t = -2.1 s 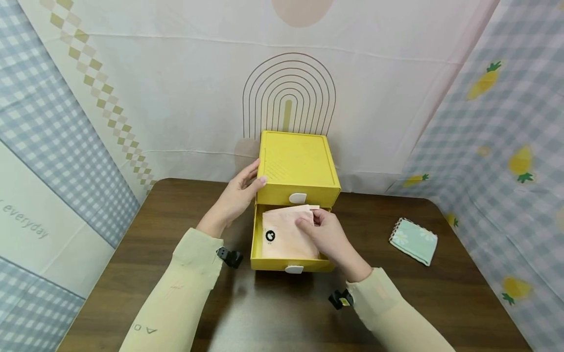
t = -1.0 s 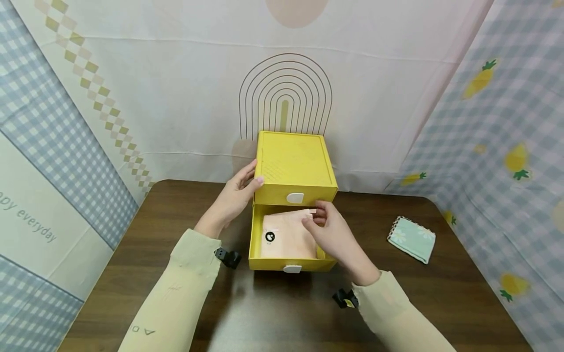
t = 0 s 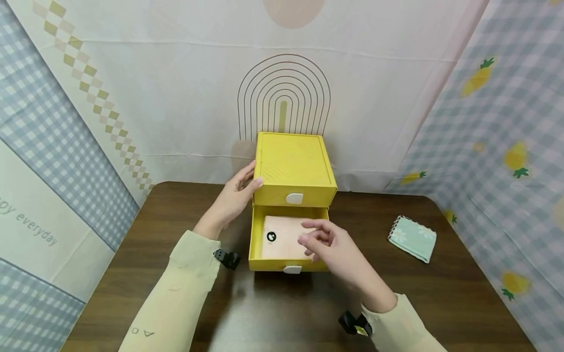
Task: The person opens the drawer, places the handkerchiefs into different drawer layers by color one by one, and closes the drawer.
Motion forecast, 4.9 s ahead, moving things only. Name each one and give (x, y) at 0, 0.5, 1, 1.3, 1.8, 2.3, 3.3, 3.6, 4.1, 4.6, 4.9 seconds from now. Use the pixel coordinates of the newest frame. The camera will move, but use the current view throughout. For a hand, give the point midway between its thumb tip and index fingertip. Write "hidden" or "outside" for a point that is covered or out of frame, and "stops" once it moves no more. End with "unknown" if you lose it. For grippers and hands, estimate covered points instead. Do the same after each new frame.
yellow drawer with white handle: (292, 262) (292, 262) (292, 263) (292, 263) (292, 262) (291, 258) (290, 244) (290, 238) (290, 226) (291, 215) (291, 215)
right hand: (301, 232) (293, 269) (294, 275) (294, 276) (294, 275) (293, 271) (291, 256) (291, 249) (292, 236) (291, 222) (291, 221)

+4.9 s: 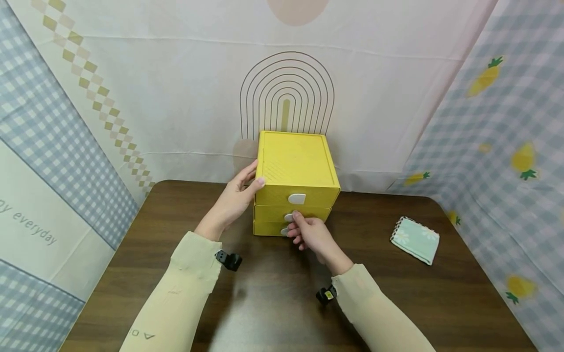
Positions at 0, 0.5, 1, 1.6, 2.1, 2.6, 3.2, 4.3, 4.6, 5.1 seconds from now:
yellow drawer with white handle: (285, 229) (285, 229) (285, 229) (285, 229) (288, 230) (288, 230) (288, 230) (289, 252) (289, 259) (291, 271)
right hand: (293, 221) (294, 234) (293, 235) (292, 233) (290, 234) (290, 235) (286, 232) (287, 259) (287, 267) (288, 280)

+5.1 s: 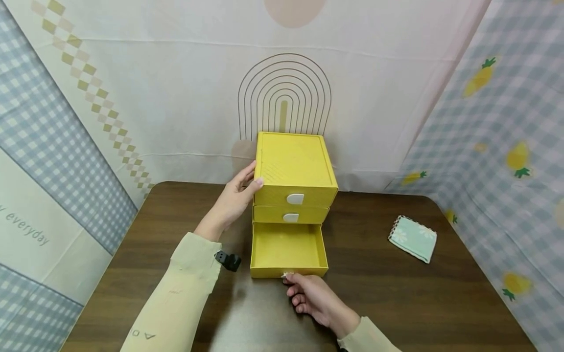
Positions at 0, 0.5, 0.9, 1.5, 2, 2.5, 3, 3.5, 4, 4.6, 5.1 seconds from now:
mint green floral handkerchief: (412, 239) (412, 239) (412, 239) (412, 239) (412, 239) (412, 239) (412, 238) (409, 241) (409, 242) (402, 241) (394, 240)
right hand: (286, 279) (286, 283) (289, 283) (329, 287) (372, 253) (420, 230) (430, 238) (428, 245) (421, 246) (418, 237) (412, 229)

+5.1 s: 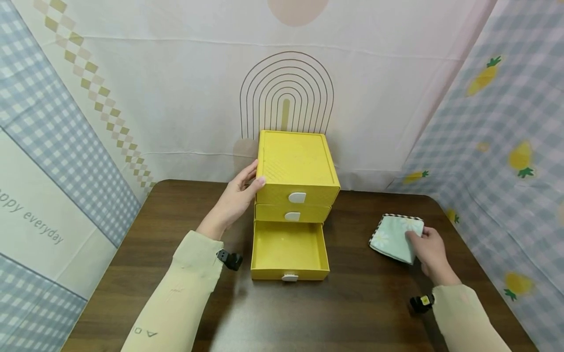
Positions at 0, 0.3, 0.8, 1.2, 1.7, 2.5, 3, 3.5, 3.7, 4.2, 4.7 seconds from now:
mint green floral handkerchief: (397, 239) (395, 238) (378, 238) (355, 238) (320, 235) (274, 238) (277, 242) (282, 246) stops
right hand: (414, 229) (408, 224) (387, 225) (364, 225) (330, 223) (285, 228) (289, 229) (293, 233) stops

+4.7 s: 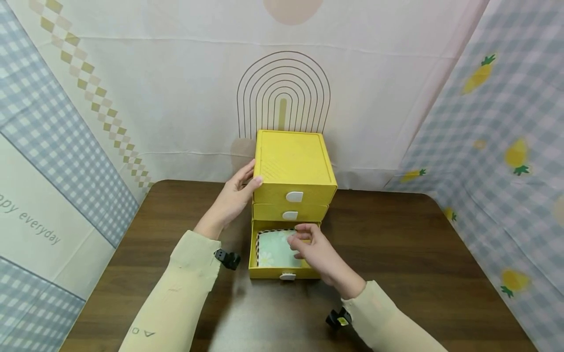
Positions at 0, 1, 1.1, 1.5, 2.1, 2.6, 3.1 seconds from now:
yellow drawer with white handle: (287, 271) (287, 271) (287, 271) (288, 272) (287, 259) (288, 256) hidden
right hand: (294, 232) (286, 275) (286, 279) (288, 282) (287, 268) (288, 264) unknown

